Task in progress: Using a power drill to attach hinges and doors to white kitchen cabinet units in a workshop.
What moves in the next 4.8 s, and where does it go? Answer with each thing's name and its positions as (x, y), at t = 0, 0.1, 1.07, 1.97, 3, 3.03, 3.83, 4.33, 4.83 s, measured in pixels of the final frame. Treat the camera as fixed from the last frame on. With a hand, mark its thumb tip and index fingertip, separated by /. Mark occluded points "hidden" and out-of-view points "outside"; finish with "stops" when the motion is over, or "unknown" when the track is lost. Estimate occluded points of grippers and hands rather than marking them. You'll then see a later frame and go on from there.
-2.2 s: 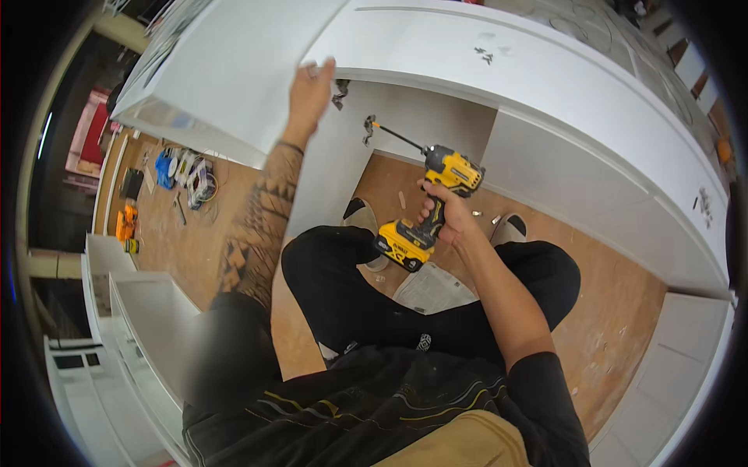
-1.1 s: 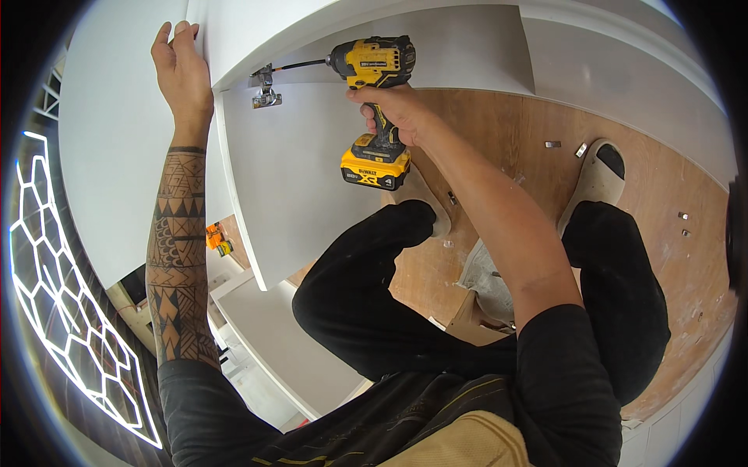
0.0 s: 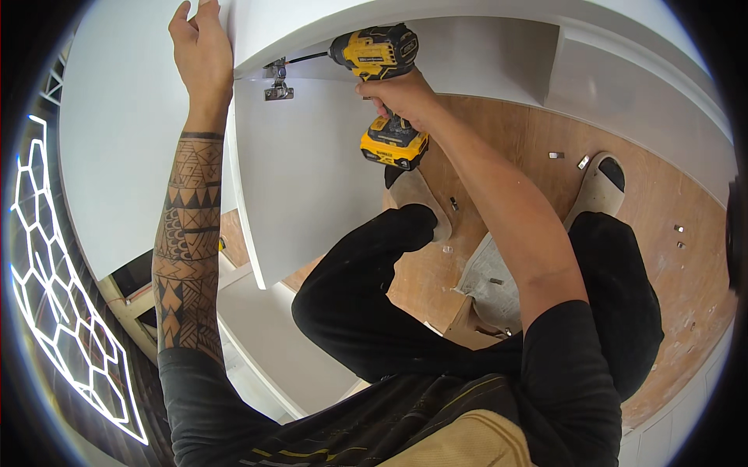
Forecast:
yellow and black cordless drill: (388, 91) (389, 86) (488, 254) (477, 241) (559, 224) (565, 220) (606, 276) (592, 271) (602, 265)
white cabinet door: (608, 98) (608, 98) (608, 98) (655, 87) (697, 255) (697, 261) (651, 358) stops
left hand: outside/(191, 6) outside/(191, 6) (288, 172)/(276, 143) (479, 186)/(489, 209) (585, 169)/(574, 199) (595, 171)/(583, 196) (652, 256)/(635, 260) (635, 236)/(623, 255) (642, 234)/(631, 243)
right hand: (359, 91)/(367, 88) (361, 90)/(370, 87) (449, 260)/(468, 238) (579, 102)/(588, 11) (624, 395)/(673, 385) (629, 398)/(676, 390) unknown

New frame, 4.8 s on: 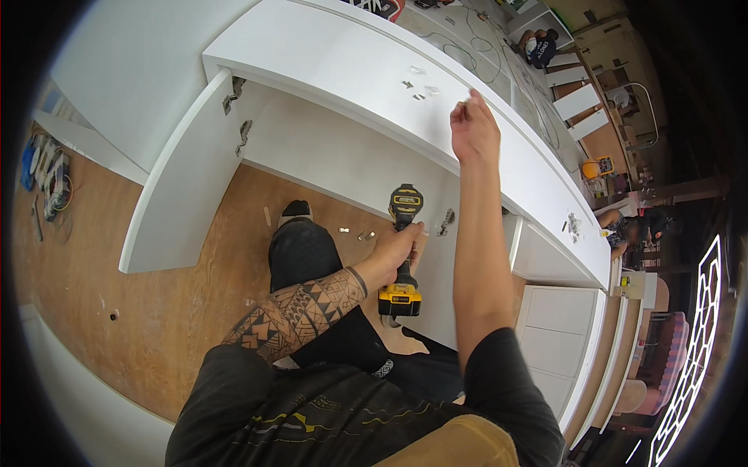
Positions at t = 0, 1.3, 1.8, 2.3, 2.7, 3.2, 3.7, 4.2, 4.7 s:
yellow and black cordless drill: (403, 248) (407, 263) (408, 261) (406, 262) (407, 261) (406, 262) (395, 251) (384, 219) (391, 231)
small metal screw: (465, 103) (486, 240) (490, 240) (489, 230) (490, 231) (489, 232) (470, 222) (441, 205) (437, 215)
left hand: (422, 225)/(416, 235) (437, 253)/(430, 260) (437, 252)/(431, 259) (431, 244)/(430, 255) (434, 245)/(432, 254) (435, 250)/(429, 257) (416, 228)/(414, 241) (402, 205)/(399, 215) (406, 218)/(404, 227)
right hand: (471, 102)/(468, 93) (497, 234)/(486, 237) (502, 231)/(492, 236) (502, 226)/(490, 226) (503, 228)/(490, 229) (501, 227)/(489, 230) (513, 215)/(503, 216) (495, 159)/(501, 164) (507, 166)/(509, 168)

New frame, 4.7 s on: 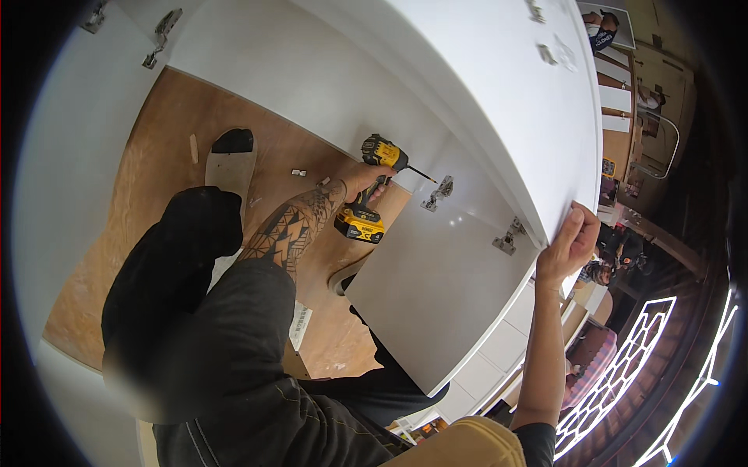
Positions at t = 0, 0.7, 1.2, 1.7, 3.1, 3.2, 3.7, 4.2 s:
yellow and black cordless drill: (372, 186) (374, 189) (373, 191) (372, 189) (365, 191) (367, 192) (367, 248) (348, 284)
small metal screw: hidden hidden hidden hidden hidden hidden (426, 236) (440, 222)
left hand: (396, 173)/(389, 184) (398, 175)/(391, 185) (398, 177)/(391, 187) (398, 176)/(390, 185) (393, 174)/(386, 188) (396, 179)/(384, 191) (421, 230)/(400, 239) (399, 277)/(385, 278)
right hand: (579, 212)/(574, 206) (593, 231)/(582, 220) (594, 232)/(583, 220) (592, 231)/(582, 219) (562, 190)/(564, 197) (565, 183)/(565, 193) (427, 242)/(433, 224) (449, 233)/(452, 220)

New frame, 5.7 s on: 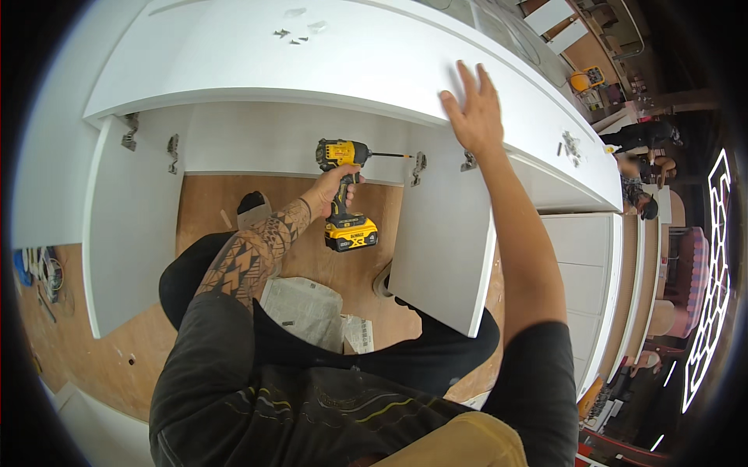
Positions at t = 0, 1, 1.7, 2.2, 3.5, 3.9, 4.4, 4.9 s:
yellow and black cordless drill: (345, 190) (360, 198) (361, 199) (359, 201) (317, 229) (359, 221) (362, 219) (357, 211)
small metal screw: hidden hidden hidden hidden hidden (301, 36) (304, 38) (339, 16)
left hand: (360, 168)/(362, 180) (373, 178)/(376, 190) (373, 178)/(373, 190) (370, 180)/(369, 193) (351, 230)/(338, 232) (393, 230)/(369, 236) (393, 229)/(370, 233) (388, 223)/(366, 227)
right hand: (442, 95)/(468, 67) (463, 100)/(473, 68) (457, 98)/(469, 65) (445, 99)/(469, 61) (374, 48)/(386, 13) (310, 38)/(306, 32) (310, 38)/(311, 38) (347, 8)/(350, 12)

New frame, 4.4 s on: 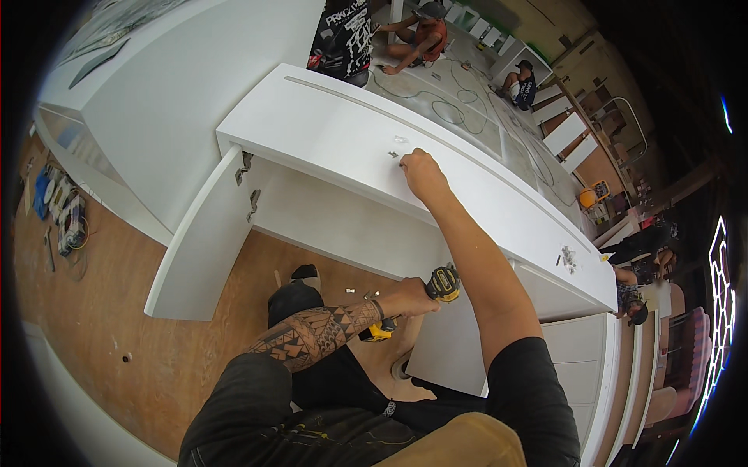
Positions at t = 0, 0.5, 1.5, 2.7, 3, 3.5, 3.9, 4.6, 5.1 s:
yellow and black cordless drill: (417, 299) (414, 293) (411, 297) (406, 296) (406, 294) (408, 295) (413, 302) (391, 298) (397, 293)
small metal screw: (401, 163) (432, 160) (477, 306) (479, 304) (482, 302) (480, 303) (485, 308) (462, 285) (445, 273)
left hand: (438, 308)/(420, 310) (435, 304)/(418, 305) (428, 294)/(426, 298) (421, 294)/(422, 293) (418, 294)/(420, 290) (419, 295)/(421, 293) (431, 302)/(431, 307) (409, 285)/(409, 293) (409, 279)/(411, 288)
right hand: (406, 165)/(405, 165) (439, 156)/(439, 159) (475, 313)/(477, 308) (491, 303)/(483, 304) (493, 304)/(485, 301) (488, 303)/(481, 301) (489, 308)/(483, 305) (508, 219)/(509, 220) (488, 218)/(496, 226)

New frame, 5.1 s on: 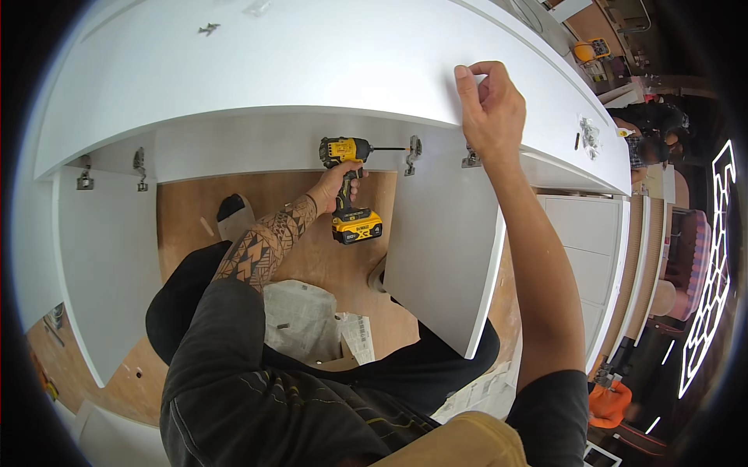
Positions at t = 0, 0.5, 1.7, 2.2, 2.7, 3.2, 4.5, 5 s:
yellow and black cordless drill: (348, 187) (352, 192) (352, 195) (334, 210) (318, 249) (340, 253) (320, 258) (321, 264)
small metal screw: hidden hidden hidden hidden hidden (268, 2) (447, 226) (455, 199)
left hand: (360, 164)/(366, 175) (364, 170)/(369, 181) (364, 172)/(365, 183) (358, 187)/(353, 200) (353, 227)/(342, 242) (387, 234)/(363, 259) (357, 242)/(361, 242) (349, 253)/(360, 247)

